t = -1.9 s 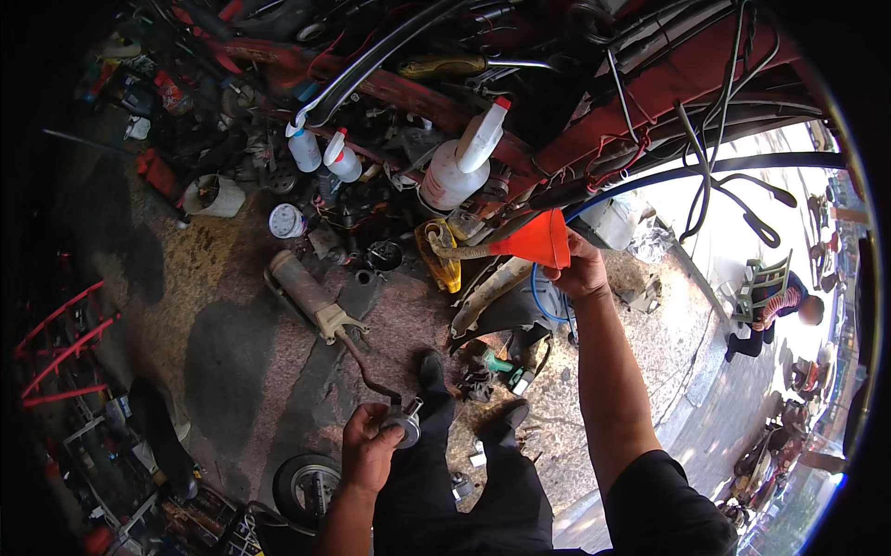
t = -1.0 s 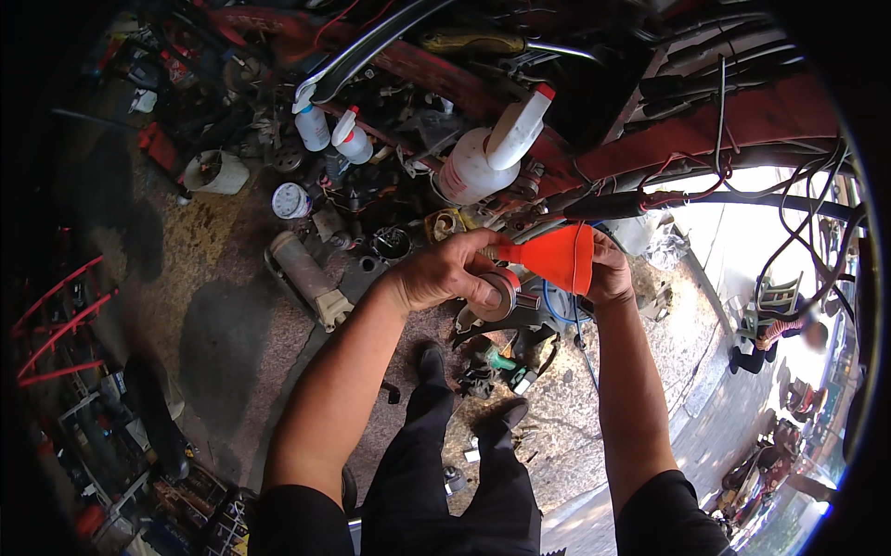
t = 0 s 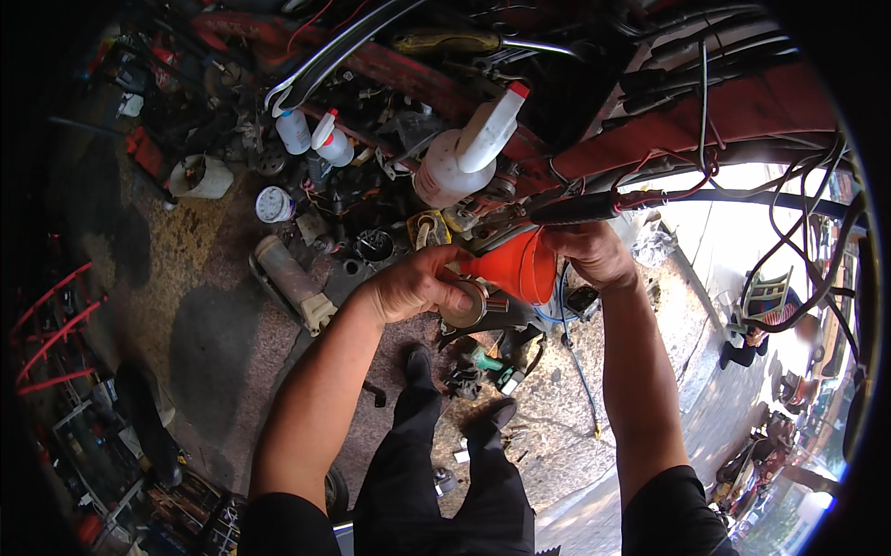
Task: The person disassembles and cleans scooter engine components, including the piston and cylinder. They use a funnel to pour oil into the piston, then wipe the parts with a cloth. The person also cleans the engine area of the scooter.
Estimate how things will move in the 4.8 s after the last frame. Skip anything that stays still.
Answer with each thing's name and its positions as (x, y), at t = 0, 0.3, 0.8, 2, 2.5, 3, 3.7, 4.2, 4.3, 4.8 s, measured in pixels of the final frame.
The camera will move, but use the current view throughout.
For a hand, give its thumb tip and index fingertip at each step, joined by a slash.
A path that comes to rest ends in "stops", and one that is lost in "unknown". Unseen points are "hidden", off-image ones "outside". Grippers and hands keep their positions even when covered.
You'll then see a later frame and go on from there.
orange funnel with corrugated hose: (515, 265) (497, 287) (487, 302) (508, 255) (502, 264) (482, 329) (482, 320) (514, 316) (510, 321) (495, 276)
metal piston with wrist pin: (464, 302) (455, 319) (444, 337) (374, 390) (380, 397) (374, 399) (374, 402) (375, 392) (377, 389) (384, 328)
yellow oil jug: (429, 231) (429, 231) (429, 231) (429, 231) (429, 231) (413, 277) (406, 280) (418, 291) stops
red wire loop: (530, 261) (555, 259) (531, 267) stops
left hand: (461, 301)/(479, 265) (457, 319)/(465, 286) (452, 332)/(464, 285) (376, 391)/(368, 373) (382, 400)/(373, 383) (375, 404)/(367, 386) (375, 410)/(366, 390) (377, 399)/(366, 381) (380, 395)/(368, 378) (392, 334)/(375, 320)
right hand: (552, 247)/(536, 210) (565, 262)/(554, 249) (459, 303)/(453, 281) (452, 249)/(453, 244) (446, 260)/(443, 258) (446, 290)/(435, 285) (444, 287)/(432, 282) (456, 294)/(460, 285) (464, 286)/(466, 275) (462, 274)/(461, 253)

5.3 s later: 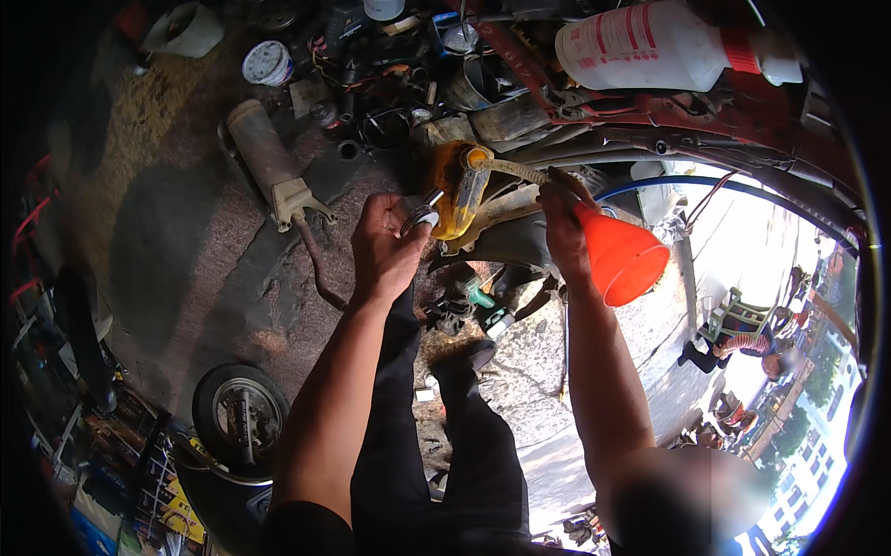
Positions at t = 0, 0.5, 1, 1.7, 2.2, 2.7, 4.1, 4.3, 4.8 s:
orange funnel with corrugated hose: (620, 257) (733, 368) (770, 452) (781, 530) hidden hidden hidden hidden hidden
metal piston with wrist pin: (420, 218) (435, 199) (439, 189) (452, 181) (489, 157) (524, 168) (562, 251) (573, 254) (616, 292)
left hand: (425, 222)/(409, 202) (439, 206)/(424, 191) (445, 199)/(428, 184) (455, 188)/(437, 173) (491, 167)/(481, 147) (537, 180)/(518, 151) (571, 276)/(558, 236) (578, 282)/(567, 240) (615, 310)/(616, 279)
right hand: (547, 188)/(549, 174) (657, 232)/(659, 198) (739, 297)/(737, 243) (812, 401)/(822, 318) unknown

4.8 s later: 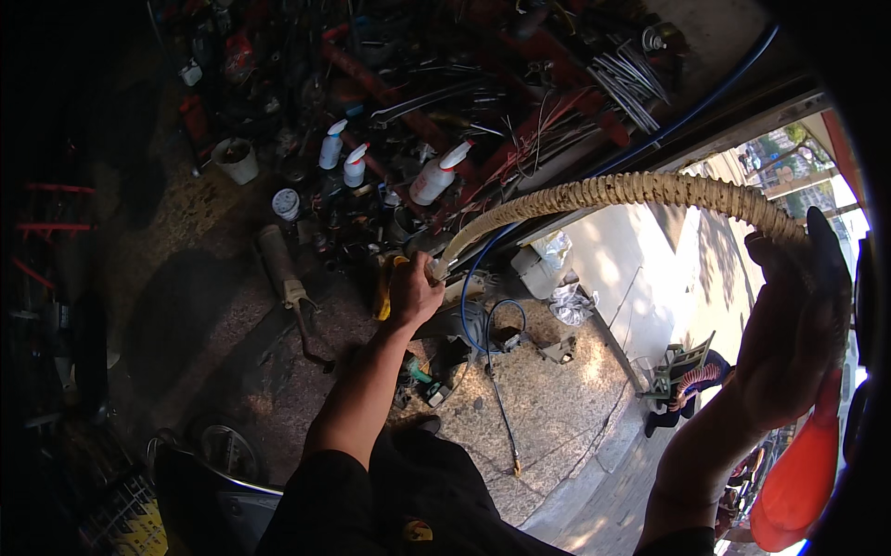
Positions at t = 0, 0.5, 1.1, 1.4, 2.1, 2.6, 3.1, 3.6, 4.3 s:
orange funnel with corrugated hose: (798, 475) (799, 483) (806, 468) (809, 454) (804, 392) (791, 386) (624, 326) (529, 310) (514, 307)
metal piston with wrist pin: (434, 270) (436, 271) (448, 270) (448, 267) (435, 265) (425, 259) (356, 276) (337, 292) (336, 295)
left hand: (440, 281)/(430, 262) (443, 285)/(433, 265) (453, 280)/(445, 261) (452, 280)/(442, 261) (441, 278)/(432, 259) (432, 272)/(422, 254) (361, 284)/(349, 272) (341, 300)/(327, 286) (345, 304)/(330, 290)
right hand: (822, 325)/(815, 231) (828, 331)/(826, 237) (837, 325)/(833, 240) (819, 308)/(813, 232) (783, 262)/(771, 188) (763, 237)/(747, 175) (549, 217)/(556, 187) (478, 236)/(483, 218) (468, 242)/(474, 228)

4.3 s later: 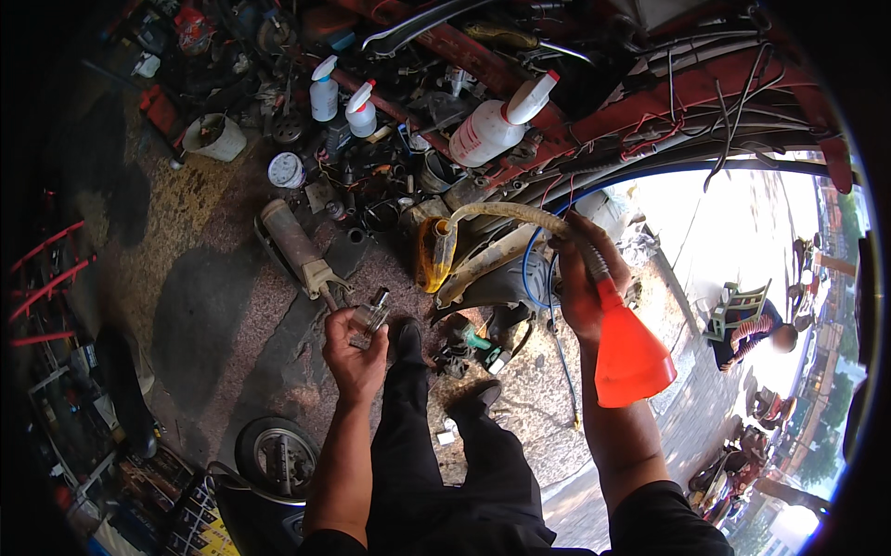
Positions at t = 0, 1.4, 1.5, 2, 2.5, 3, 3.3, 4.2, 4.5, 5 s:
orange funnel with corrugated hose: (629, 354) (520, 231) (521, 229) (533, 216) (546, 213) (564, 220) (574, 223) (531, 195) (521, 188) (509, 188)
metal piston with wrist pin: (369, 318) hidden hidden (494, 263) (544, 246) (542, 236) (534, 247) (493, 246) (486, 245) (498, 266)
red wire loop: hidden hidden hidden (563, 209) (574, 216) (583, 223) (541, 210) stops
right hand: (561, 242)/(568, 218) (470, 275)/(467, 285) (472, 272)/(468, 282) (494, 259)/(493, 259) (496, 256)/(502, 237) (516, 239)/(519, 227) (519, 236)/(512, 229) (493, 231)/(491, 213) (492, 229)/(493, 211) (489, 222)/(497, 209)

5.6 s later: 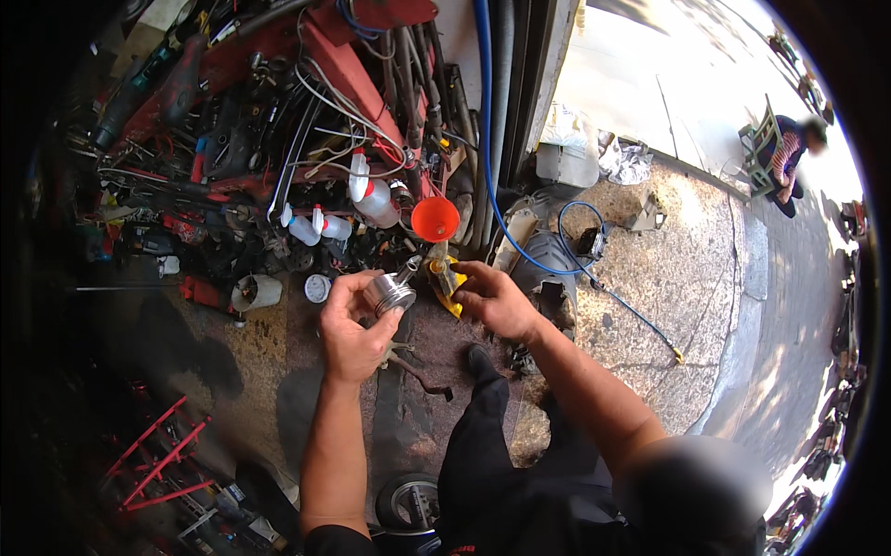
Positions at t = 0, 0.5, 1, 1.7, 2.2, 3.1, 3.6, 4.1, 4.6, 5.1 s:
metal piston with wrist pin: (390, 292) (523, 359) (721, 442) (806, 428) (831, 395) (820, 369) (788, 354) (774, 349) (784, 373) (768, 441)
left hand: (397, 310)/(378, 280) (519, 406)/(480, 333) (684, 492)/(739, 416) (779, 455)/(833, 401) (823, 409)/(846, 373) (828, 358)/(825, 358) (794, 350)/(790, 343) (781, 351)/(774, 337) (787, 376)/(781, 371) (773, 441)/(769, 437)
right hand: (458, 295)/(452, 266) (538, 457)/(576, 338) (631, 511)/(742, 378) (711, 481)/(816, 402) (781, 444)/(834, 395) (783, 413)/(823, 382) (764, 386)/(795, 374) (754, 383)/(777, 365) (764, 408)/(787, 402) (740, 463)/(753, 467)

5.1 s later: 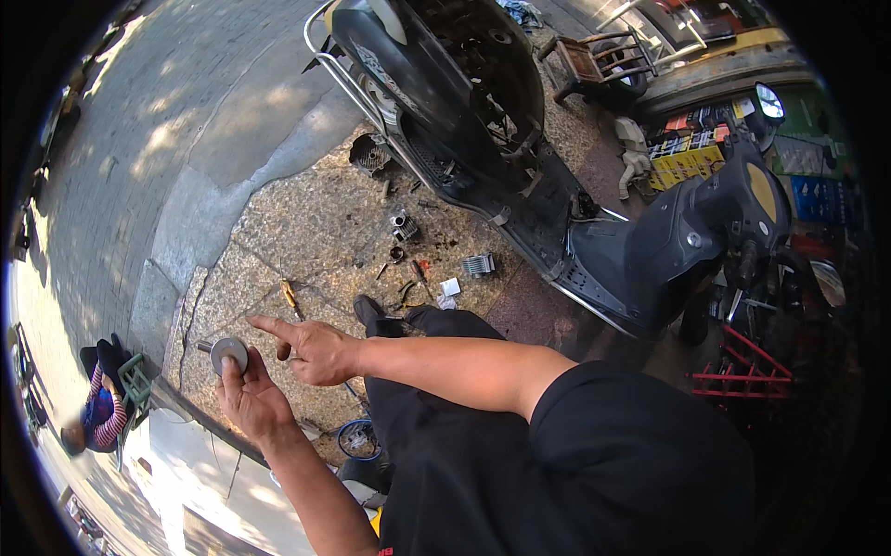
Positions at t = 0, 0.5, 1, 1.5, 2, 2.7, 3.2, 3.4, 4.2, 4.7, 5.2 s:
metal piston with wrist pin: (230, 356) (287, 317) (382, 311) (387, 307) (408, 294) (429, 243) (441, 207) (449, 211) (477, 207) (479, 194) (480, 184)
silver finned engine cylinder: (479, 264) (479, 264) (479, 264) (473, 264) (530, 284) (540, 244) (544, 237) stops
left hand: (224, 364)/(226, 355) (283, 317)/(272, 320) (381, 312)/(369, 309) (388, 309)/(376, 304) (410, 295)/(394, 289) (433, 244)/(410, 238) (445, 206)/(423, 199) (454, 210)/(431, 203) (480, 208)/(460, 202) (469, 191)/(472, 188) (466, 183)/(474, 178)
right hand: (299, 363)/(253, 316) (430, 319)/(429, 298) (488, 283)/(506, 260) (478, 274)/(492, 249) (538, 289)/(550, 258) (544, 226)/(549, 211) (545, 258)/(541, 254) (566, 268)/(550, 256) (537, 245)/(532, 226) (510, 214)/(487, 171) (504, 222)/(493, 177)

